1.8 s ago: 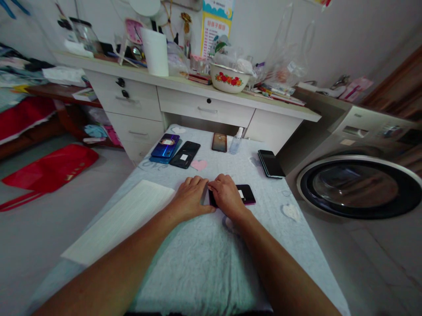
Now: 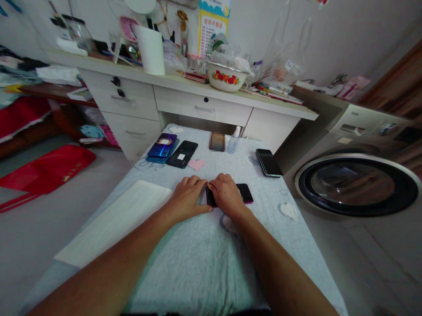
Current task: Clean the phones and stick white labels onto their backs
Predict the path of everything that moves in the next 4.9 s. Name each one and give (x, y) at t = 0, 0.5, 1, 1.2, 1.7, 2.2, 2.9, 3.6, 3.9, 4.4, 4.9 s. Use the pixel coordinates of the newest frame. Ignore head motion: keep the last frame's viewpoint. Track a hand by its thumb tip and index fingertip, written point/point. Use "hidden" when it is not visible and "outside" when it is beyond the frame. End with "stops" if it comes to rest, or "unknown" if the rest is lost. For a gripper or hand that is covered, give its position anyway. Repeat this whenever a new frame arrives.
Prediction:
right hand: (210, 185)/(210, 188) (222, 183)/(222, 187) (224, 183)/(225, 188) (226, 183)/(227, 188) (234, 182)/(233, 185) (240, 181)/(239, 185) (245, 181)/(244, 184) (247, 182)/(248, 185) (249, 184)/(250, 187) (250, 186)/(250, 189) (246, 183)/(246, 186)

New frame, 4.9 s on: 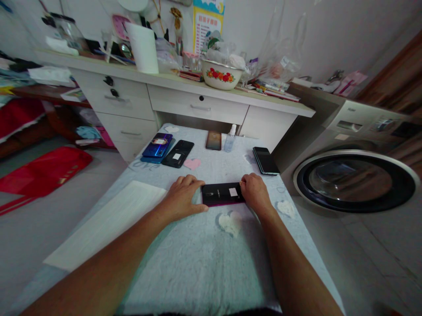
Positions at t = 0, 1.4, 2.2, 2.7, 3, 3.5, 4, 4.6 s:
right hand: (242, 181)/(242, 184) (217, 185)/(217, 188) (221, 182)/(221, 186) (218, 183)/(217, 186) (222, 181)/(222, 186) (230, 180)/(229, 184) stops

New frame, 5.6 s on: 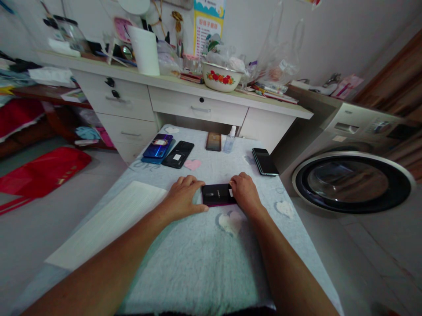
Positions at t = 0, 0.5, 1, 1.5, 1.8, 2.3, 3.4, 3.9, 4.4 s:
right hand: (232, 181)/(230, 184) (232, 180)/(231, 184) (233, 182)/(232, 184) (237, 183)/(237, 185) (237, 183)/(237, 185) (237, 181)/(236, 183) (241, 183)/(240, 185) (242, 182)/(241, 183) (245, 186)/(243, 188)

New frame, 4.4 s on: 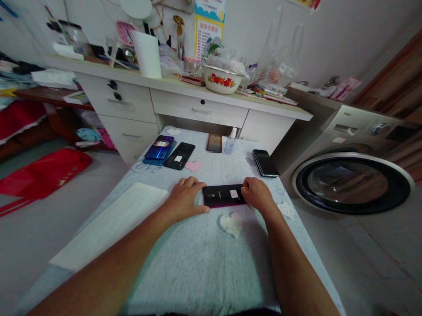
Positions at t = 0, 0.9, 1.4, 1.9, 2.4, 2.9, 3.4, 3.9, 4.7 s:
small white cleaning wipe: hidden hidden hidden hidden hidden hidden hidden (243, 185) (249, 204)
right hand: (246, 187)/(244, 189) (246, 187)/(245, 187) (242, 184)/(241, 186) (239, 185)/(238, 187) (239, 184)/(238, 186) (235, 185)/(233, 187) (240, 184)/(239, 186) (243, 184)/(243, 186) (248, 191)/(246, 193)

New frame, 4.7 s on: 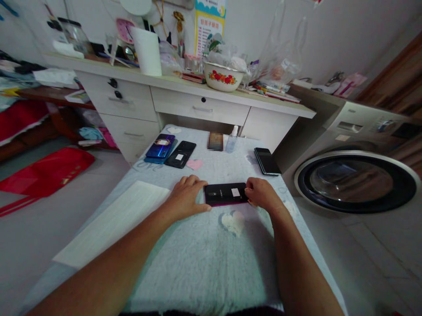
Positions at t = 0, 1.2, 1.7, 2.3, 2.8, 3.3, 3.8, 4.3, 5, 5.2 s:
small white cleaning wipe: (251, 203) (249, 201) (244, 184) hidden hidden hidden hidden hidden hidden hidden
right hand: (250, 189)/(248, 191) (249, 188)/(247, 189) (246, 184)/(245, 186) (243, 182)/(242, 185) (239, 183)/(238, 185) (233, 183)/(231, 186) (232, 183)/(231, 185) (235, 182)/(234, 184) (239, 182)/(238, 184) (240, 181)/(239, 184)

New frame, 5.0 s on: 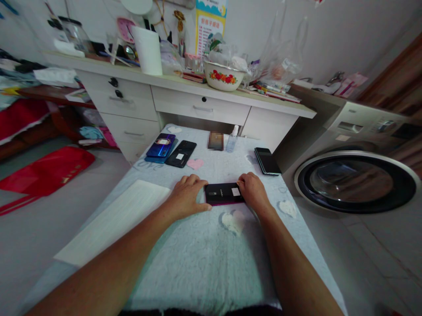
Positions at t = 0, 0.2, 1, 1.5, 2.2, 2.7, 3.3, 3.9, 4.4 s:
right hand: (239, 181)/(239, 183) (241, 181)/(239, 183) (233, 182)/(231, 185) (236, 182)/(234, 184) (245, 180)/(243, 182) (242, 179)/(240, 182) (235, 180)/(234, 182) (232, 181)/(230, 183) (229, 181)/(228, 184)

